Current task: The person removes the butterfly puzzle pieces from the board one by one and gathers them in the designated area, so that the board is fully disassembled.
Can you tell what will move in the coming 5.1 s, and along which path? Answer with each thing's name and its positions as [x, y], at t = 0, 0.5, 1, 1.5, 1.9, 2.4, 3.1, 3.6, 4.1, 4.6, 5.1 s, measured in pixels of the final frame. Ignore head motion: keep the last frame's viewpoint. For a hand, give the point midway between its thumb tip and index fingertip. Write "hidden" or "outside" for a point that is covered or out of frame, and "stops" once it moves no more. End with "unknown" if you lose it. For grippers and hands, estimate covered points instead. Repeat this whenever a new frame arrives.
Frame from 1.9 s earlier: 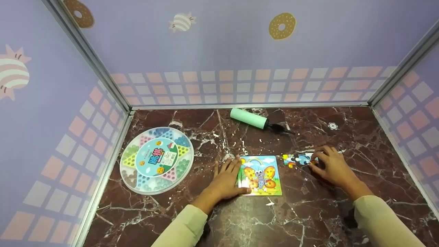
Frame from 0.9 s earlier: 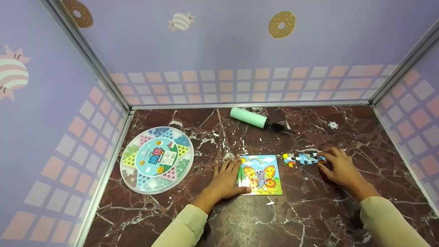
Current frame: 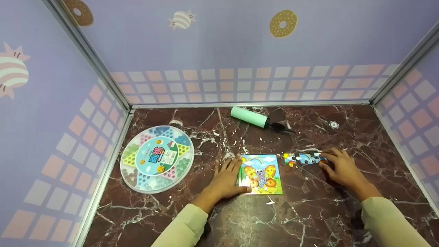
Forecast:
right hand: [317, 157] [317, 157] [316, 157] [317, 157] [316, 156] [313, 156] [273, 158] [250, 167] [242, 171] stops

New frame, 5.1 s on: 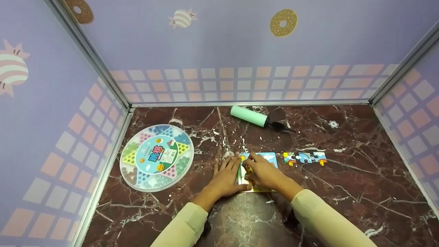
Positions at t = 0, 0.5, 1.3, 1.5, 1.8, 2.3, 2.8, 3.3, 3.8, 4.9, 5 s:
green and yellow edge puzzle piece: [246, 171] [246, 171] [246, 171] [247, 170] [250, 170] [264, 170] [281, 169] [288, 169] [291, 171] stops
right hand: [241, 169] [241, 170] [244, 170] [247, 171] [250, 171] [262, 169] [275, 168] [284, 170] [288, 170] stops

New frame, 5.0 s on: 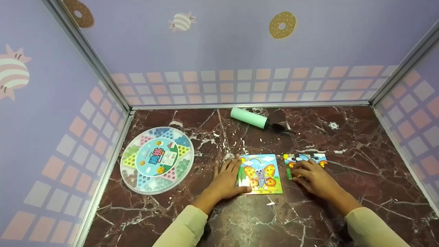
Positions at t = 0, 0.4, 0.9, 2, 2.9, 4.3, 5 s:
right hand: [288, 174] [288, 174] [274, 172] [254, 172] stops

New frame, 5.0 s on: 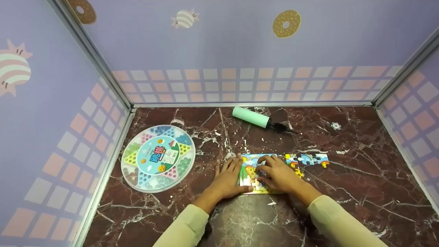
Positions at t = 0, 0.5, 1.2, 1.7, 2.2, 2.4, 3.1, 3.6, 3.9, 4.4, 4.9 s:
center puzzle piece with purple butterfly face: [261, 174] [262, 175] [264, 174] [265, 173] [274, 173] [282, 172] [302, 173] [311, 173] stops
right hand: [253, 172] [253, 173] [258, 176] [262, 176] [271, 176] [276, 176] [294, 174] [306, 175] stops

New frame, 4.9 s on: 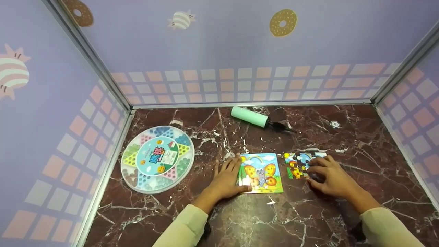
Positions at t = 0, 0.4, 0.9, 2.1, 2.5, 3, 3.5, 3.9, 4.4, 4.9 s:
right hand: [304, 173] [305, 174] [295, 171] [263, 170] stops

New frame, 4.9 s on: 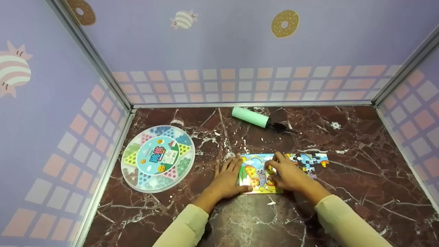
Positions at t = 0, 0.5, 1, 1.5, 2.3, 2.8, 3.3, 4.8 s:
yellow-orange butterfly wing puzzle piece: [272, 171] [272, 171] [272, 171] [272, 171] [273, 171] [274, 171] [281, 170] [321, 173]
right hand: [265, 169] [263, 170] [263, 170] [263, 170] [265, 170] [268, 168] [277, 167] [314, 176]

